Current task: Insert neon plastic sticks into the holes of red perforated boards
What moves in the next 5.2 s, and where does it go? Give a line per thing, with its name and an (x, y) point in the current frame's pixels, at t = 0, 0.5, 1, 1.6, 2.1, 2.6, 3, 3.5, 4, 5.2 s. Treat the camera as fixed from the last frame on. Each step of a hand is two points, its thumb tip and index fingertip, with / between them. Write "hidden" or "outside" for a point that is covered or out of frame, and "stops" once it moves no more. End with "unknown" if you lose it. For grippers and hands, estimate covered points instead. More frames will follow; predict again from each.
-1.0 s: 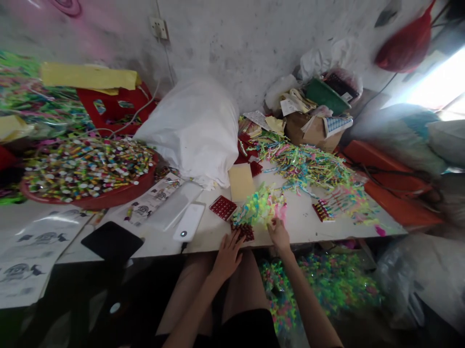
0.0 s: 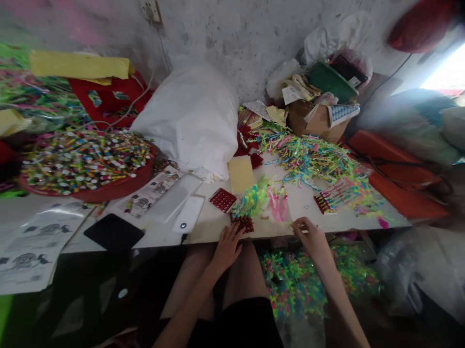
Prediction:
yellow-green neon stick: (282, 224) (265, 224) (261, 222) (259, 216) (260, 212) hidden hidden hidden hidden hidden
pink neon stick: hidden hidden hidden hidden hidden (276, 202) (279, 203) (276, 222) (264, 224) hidden
left hand: (238, 243)/(245, 228) (250, 231)/(250, 222) (253, 227)/(252, 225) (251, 228)/(249, 226) (252, 225)/(248, 224) (252, 225)/(249, 226) (247, 235)/(249, 224) (254, 237)/(254, 225) (254, 230)/(252, 229) (253, 229)/(251, 229)
right hand: (292, 224)/(295, 228) (280, 226)/(276, 225) (273, 223)/(266, 219) (262, 220)/(263, 219) (262, 215)/(261, 220) (272, 209)/(279, 203) (286, 205)/(286, 202) (283, 219)/(282, 218) (268, 223)/(265, 221) (276, 220)/(280, 213)

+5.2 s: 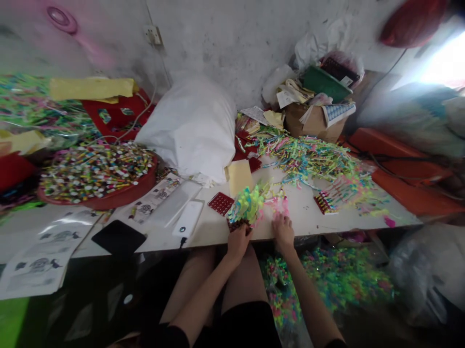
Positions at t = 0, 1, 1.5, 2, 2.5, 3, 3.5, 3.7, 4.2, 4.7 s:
pink neon stick: (278, 210) (255, 223) (252, 221) (251, 216) (252, 209) hidden hidden hidden hidden hidden
pink neon stick: (286, 208) (286, 208) (286, 208) (286, 208) (286, 208) (286, 208) (286, 206) (288, 209) (286, 239) (264, 246)
left hand: (251, 231)/(249, 231) (238, 236)/(238, 228) (245, 231)/(243, 225) (245, 227)/(244, 227) (243, 224)/(245, 225) (242, 236)/(246, 222) (240, 234)/(245, 221) (241, 235)/(245, 222) (242, 241)/(245, 223) (237, 243)/(239, 231)
right hand: (274, 222)/(279, 215) (257, 224)/(260, 225) (252, 220)/(254, 220) (253, 210)/(255, 216) (253, 211)/(253, 202) (287, 214)/(285, 210) (285, 213)/(289, 211) (290, 214)/(290, 213) (302, 243)/(291, 238) (273, 236)/(280, 243)

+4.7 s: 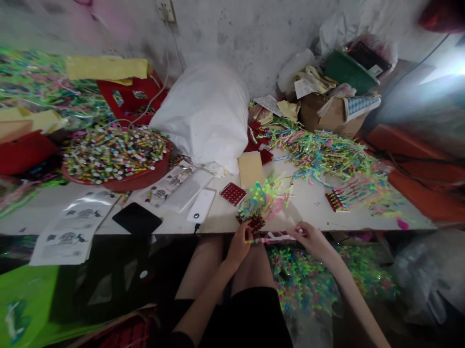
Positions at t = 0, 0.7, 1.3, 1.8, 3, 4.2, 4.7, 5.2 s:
pink neon stick: (277, 238) (266, 219) (264, 208) (266, 204) hidden hidden hidden hidden
yellow neon stick: hidden hidden hidden (286, 192) (291, 206) hidden (255, 219) hidden
left hand: (249, 233)/(251, 221) (244, 232)/(248, 223) (250, 234)/(255, 219) (247, 233)/(253, 218) (247, 238)/(248, 224) (242, 240)/(244, 229) (245, 239)/(247, 221) (247, 237)/(250, 221)
right hand: (288, 229)/(294, 236) (275, 217)/(273, 214) (264, 209)/(263, 201) (270, 211)/(272, 200) (300, 214)/(300, 214) unknown

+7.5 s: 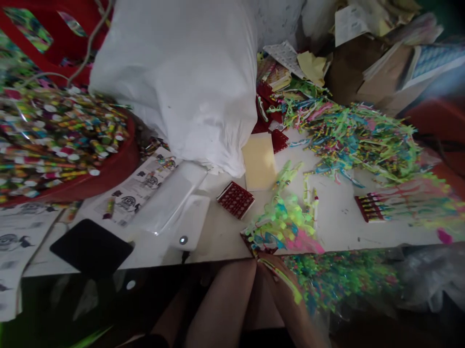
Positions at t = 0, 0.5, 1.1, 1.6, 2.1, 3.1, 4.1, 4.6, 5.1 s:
yellow neon stick: (285, 278) (269, 250) (270, 243) (268, 240) hidden hidden hidden hidden hidden
yellow neon stick: (307, 197) (307, 197) (307, 197) (307, 197) (307, 197) (296, 244) (273, 231) hidden hidden
yellow neon stick: hidden hidden hidden hidden hidden (325, 211) (325, 211) (325, 211) (314, 202)
right hand: (261, 265)/(255, 256) (257, 252)/(256, 257) (260, 251)/(257, 259) (258, 255)/(257, 260) (329, 216)/(318, 203) (293, 258)/(284, 255) (284, 245)/(278, 247) (312, 243)/(302, 241) (306, 214)/(306, 212)

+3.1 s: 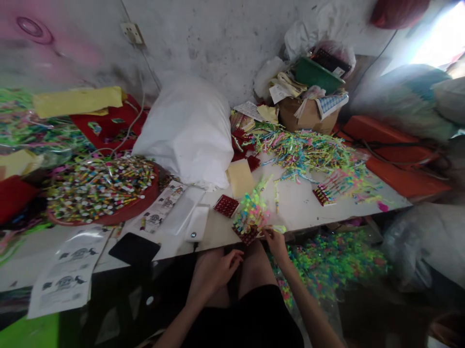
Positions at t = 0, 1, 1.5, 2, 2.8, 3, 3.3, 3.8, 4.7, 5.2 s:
yellow neon stick: (273, 229) (258, 225) hidden hidden hidden hidden hidden hidden hidden hidden
yellow neon stick: (277, 196) (277, 196) (277, 196) (276, 196) (272, 230) (269, 228) (257, 225) hidden hidden hidden
bunch of blue neon sticks: hidden hidden hidden hidden hidden hidden hidden (290, 170) (290, 166) (283, 177)
left hand: (243, 259)/(247, 255) (254, 246)/(254, 229) (249, 240)/(253, 228) unknown
right hand: (263, 229)/(260, 232) (259, 226)/(258, 230) (276, 220)/(272, 222) (276, 206)/(277, 206) (261, 232)/(259, 237) (261, 233)/(259, 235) (257, 230)/(258, 234) (260, 235)/(258, 241) (291, 167)/(298, 165) (273, 185)/(277, 179)

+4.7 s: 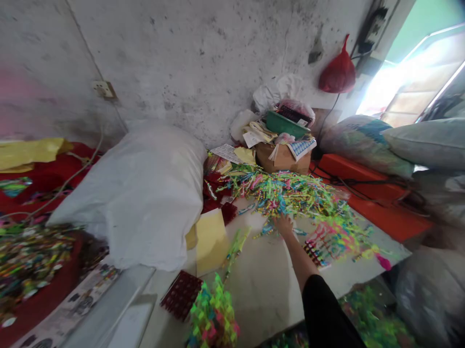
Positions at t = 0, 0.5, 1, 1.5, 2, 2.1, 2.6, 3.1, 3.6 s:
bunch of blue neon sticks: (272, 218) (264, 235) (264, 261) (262, 256) stops
blue neon stick: hidden hidden (262, 308) (275, 346) outside outside outside (241, 347) (242, 340)
right hand: (274, 218)/(282, 213) (255, 245)/(259, 235) (265, 284)/(261, 271) (281, 304)/(273, 278) outside outside outside outside outside

